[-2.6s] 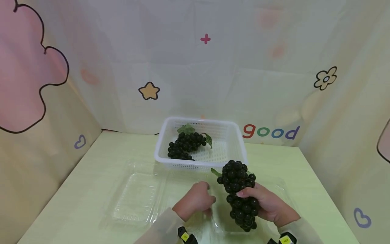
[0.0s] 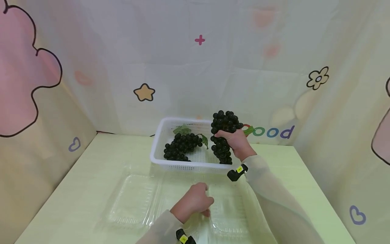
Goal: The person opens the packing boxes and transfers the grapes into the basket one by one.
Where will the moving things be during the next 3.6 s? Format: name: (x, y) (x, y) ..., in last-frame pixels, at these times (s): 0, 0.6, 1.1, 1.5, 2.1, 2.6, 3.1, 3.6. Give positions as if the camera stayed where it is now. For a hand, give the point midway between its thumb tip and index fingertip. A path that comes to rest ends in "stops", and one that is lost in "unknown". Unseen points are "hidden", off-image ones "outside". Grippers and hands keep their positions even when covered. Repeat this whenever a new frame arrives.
bunch of dark grapes: (224, 136) (218, 141) (215, 143) (213, 146) (211, 146) stops
left hand: (210, 190) (210, 190) (208, 190) (208, 190) (208, 190) (208, 189) (206, 181) unknown
right hand: (220, 131) (216, 135) (211, 136) (211, 138) (211, 140) (213, 141) (218, 139) unknown

